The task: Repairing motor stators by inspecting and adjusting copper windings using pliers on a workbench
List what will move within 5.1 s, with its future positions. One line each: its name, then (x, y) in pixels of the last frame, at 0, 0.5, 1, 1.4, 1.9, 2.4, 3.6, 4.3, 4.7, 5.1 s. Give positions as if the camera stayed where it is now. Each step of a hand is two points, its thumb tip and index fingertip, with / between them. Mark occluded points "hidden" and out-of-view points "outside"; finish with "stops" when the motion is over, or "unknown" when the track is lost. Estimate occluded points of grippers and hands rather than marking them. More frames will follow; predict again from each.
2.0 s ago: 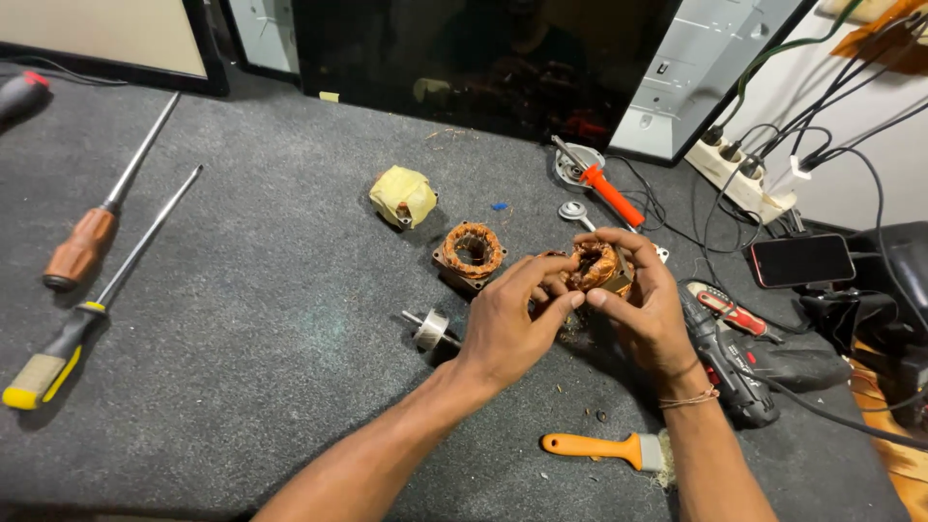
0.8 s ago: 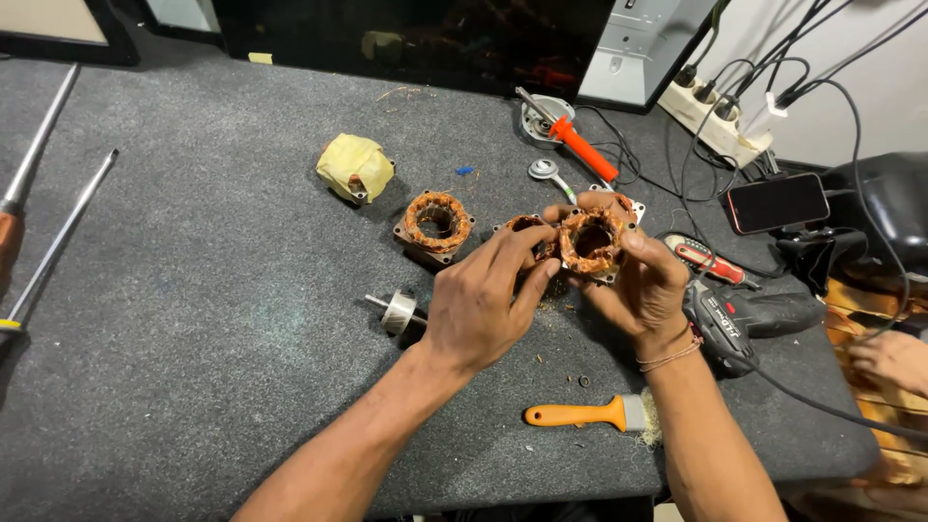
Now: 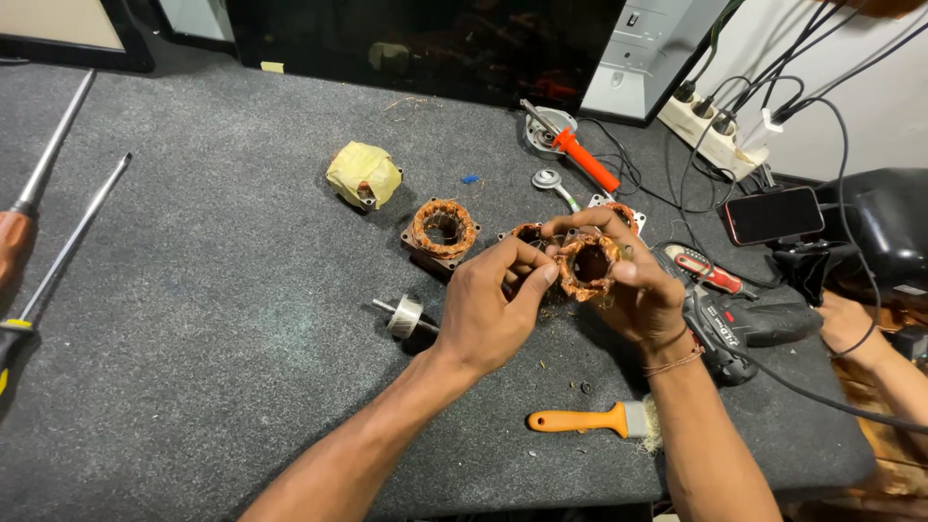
left hand: (549, 266)/(550, 269) (562, 277)/(563, 277) (557, 272)/(549, 273) (555, 266)/(545, 256) (550, 270)/(547, 264) (550, 269)/(549, 272) (552, 267)/(555, 263) (546, 263)/(548, 256) (571, 282)/(569, 258) (572, 283)/(569, 261)
right hand: (619, 274)/(573, 223) (637, 291)/(593, 226) (601, 290)/(568, 240) (600, 291)/(565, 236) (599, 288)/(565, 231) (596, 290)/(565, 231) (603, 311)/(583, 244) (602, 293)/(573, 224) (625, 261)/(581, 202) (616, 261)/(573, 206)

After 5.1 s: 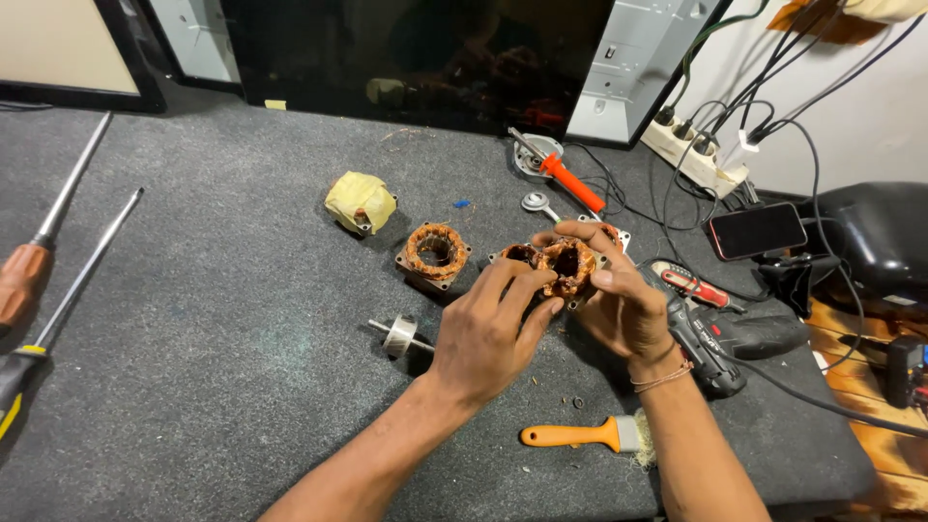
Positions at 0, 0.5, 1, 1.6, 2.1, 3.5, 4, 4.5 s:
square motor stator with loose copper windings: (568, 270) (561, 273) (567, 271) (563, 277) (541, 267) (505, 277) stops
left hand: (557, 299)/(553, 278) (558, 293)/(557, 286) (581, 322)/(565, 276) (572, 314)/(560, 280) (554, 299)/(524, 249) (496, 262)/(518, 284) (502, 265)/(516, 289) (506, 264)/(519, 292)
right hand: (598, 277)/(557, 226) (591, 285)/(548, 232) (596, 280)/(554, 225) (601, 277)/(549, 230) (640, 280)/(554, 207) (543, 273)/(534, 265) stops

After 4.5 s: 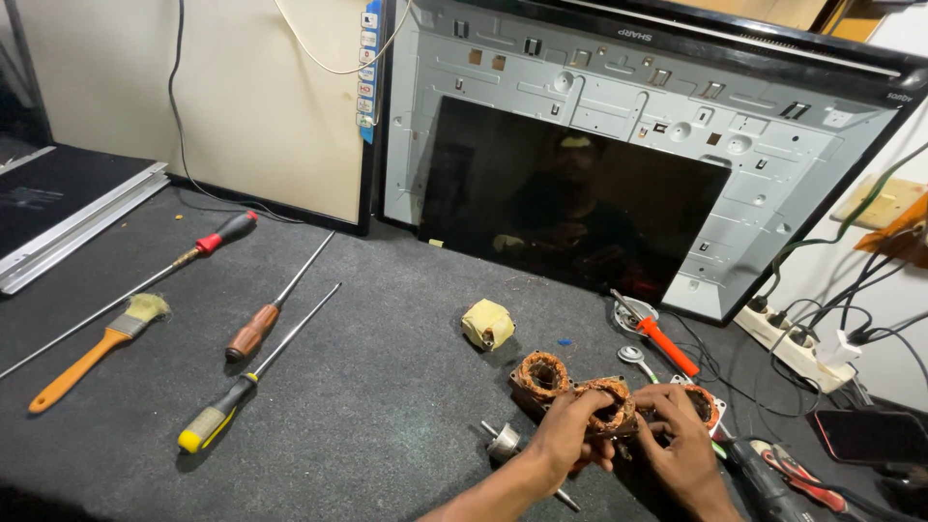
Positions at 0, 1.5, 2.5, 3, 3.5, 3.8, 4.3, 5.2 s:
left hand: (611, 394)/(621, 423) (608, 387)/(608, 413) (609, 387)/(612, 406) (609, 385)/(612, 407) (605, 386)/(609, 409) (606, 388)/(609, 406) (605, 386)/(609, 409) (625, 410)/(610, 383)
right hand: (633, 417)/(626, 405) (621, 426)/(631, 388) (630, 413)/(632, 402) (628, 411)/(632, 404) (625, 411)/(627, 413) (626, 415)/(625, 414) (635, 414)/(635, 406) (663, 426)/(647, 391)

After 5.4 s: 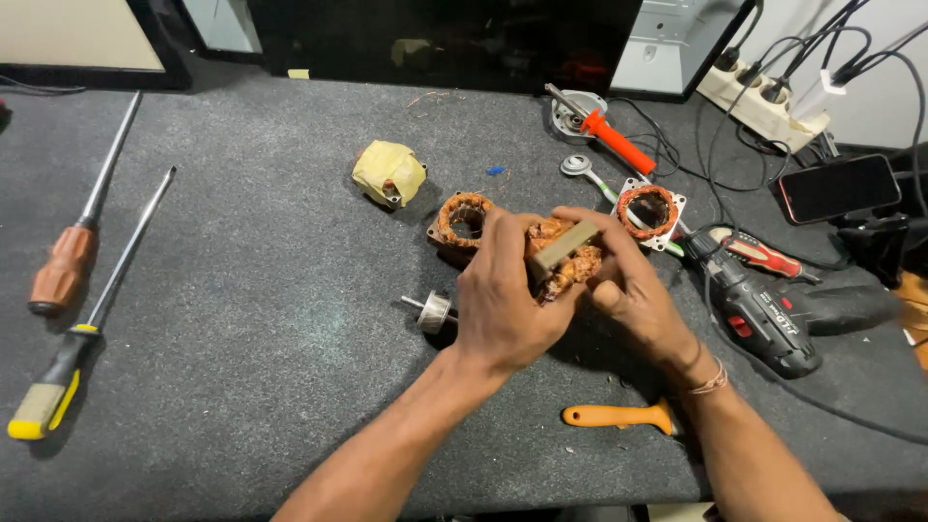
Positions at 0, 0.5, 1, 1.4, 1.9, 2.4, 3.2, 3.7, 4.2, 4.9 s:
square motor stator with loose copper windings: (564, 255) (663, 205) (661, 206) (645, 222) (651, 235) (675, 222) (670, 228) (700, 218) (712, 215) (704, 216)
orange-handled cutting pliers: hidden (563, 256) (557, 263) (561, 255) (568, 263) (562, 269) (606, 319) (597, 311) (534, 249) (518, 154)
left hand: (575, 273)/(543, 230) (581, 275)/(559, 229) (568, 273)/(547, 280) (582, 291)/(577, 274) (579, 270)/(594, 270) (588, 278)/(585, 285) (637, 343)/(636, 347) (625, 333)/(621, 341) (569, 259)/(564, 268) (521, 171)/(500, 162)
right hand: (596, 301)/(556, 213) (716, 196)/(654, 164) (714, 190)/(638, 167) (709, 196)/(618, 177) (699, 191)/(620, 193) (714, 182)/(654, 176) (711, 184)/(649, 180) (741, 178)/(684, 169) (754, 177)/(698, 165) (750, 179)/(693, 168)

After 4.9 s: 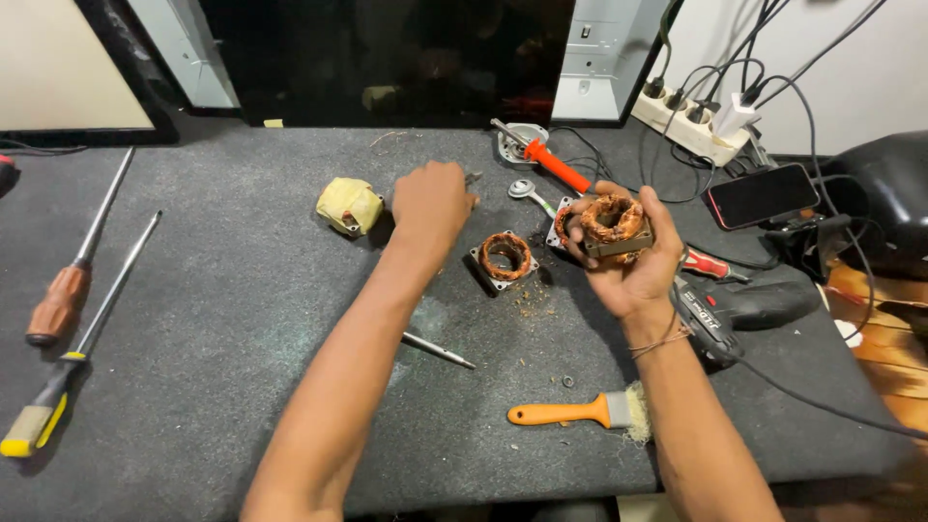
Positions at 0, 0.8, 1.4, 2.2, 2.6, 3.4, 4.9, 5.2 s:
square motor stator with loose copper windings: (615, 229) (594, 241) (542, 283) (553, 287) (544, 315) (546, 322) (556, 322) (557, 321)
orange-handled cutting pliers: (464, 184) (471, 123) (535, 181) (414, 301) (430, 312) (443, 295) (453, 283) (449, 279)
metal motor rotor with shaft: (415, 341) (415, 341) (415, 341) (415, 341) (415, 341) (415, 341) (382, 319) (381, 316)
left hand: (467, 199)/(449, 192) (515, 133)/(512, 143) (561, 191)/(560, 199) (422, 292)/(437, 292) (433, 304)/(447, 311) (450, 287)/(457, 302) (469, 292)/(447, 314) (464, 292)/(455, 317)
right hand: (649, 194)/(600, 188) (623, 199)/(579, 195) (549, 246)/(530, 252) (560, 250)/(548, 263) (539, 287)/(535, 304) (534, 301)/(532, 319) (540, 295)/(539, 315) (540, 294)/(539, 315)

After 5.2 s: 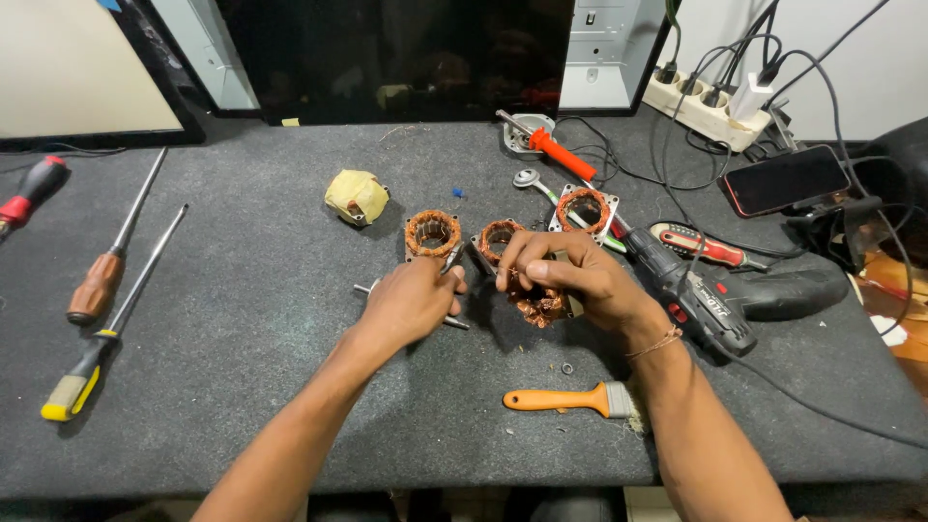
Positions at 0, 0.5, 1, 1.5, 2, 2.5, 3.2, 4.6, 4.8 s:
square motor stator with loose copper windings: (544, 296) (541, 298) (540, 297) (543, 289) (542, 289) (545, 291) (539, 302) (545, 293) (564, 252)
orange-handled cutting pliers: (450, 262) (446, 264) (458, 267) (450, 270) (435, 286) (439, 272) (439, 267) (450, 264) (456, 270)
metal motor rotor with shaft: (376, 293) (368, 288) (345, 295) stops
right hand: (525, 268)/(527, 291) (523, 274)/(525, 295) (521, 270)/(523, 291) (528, 261)/(531, 281) (531, 258)/(534, 281) (534, 265)/(535, 285) (524, 279)/(530, 297) (534, 262)/(537, 282) (568, 212)/(555, 223)

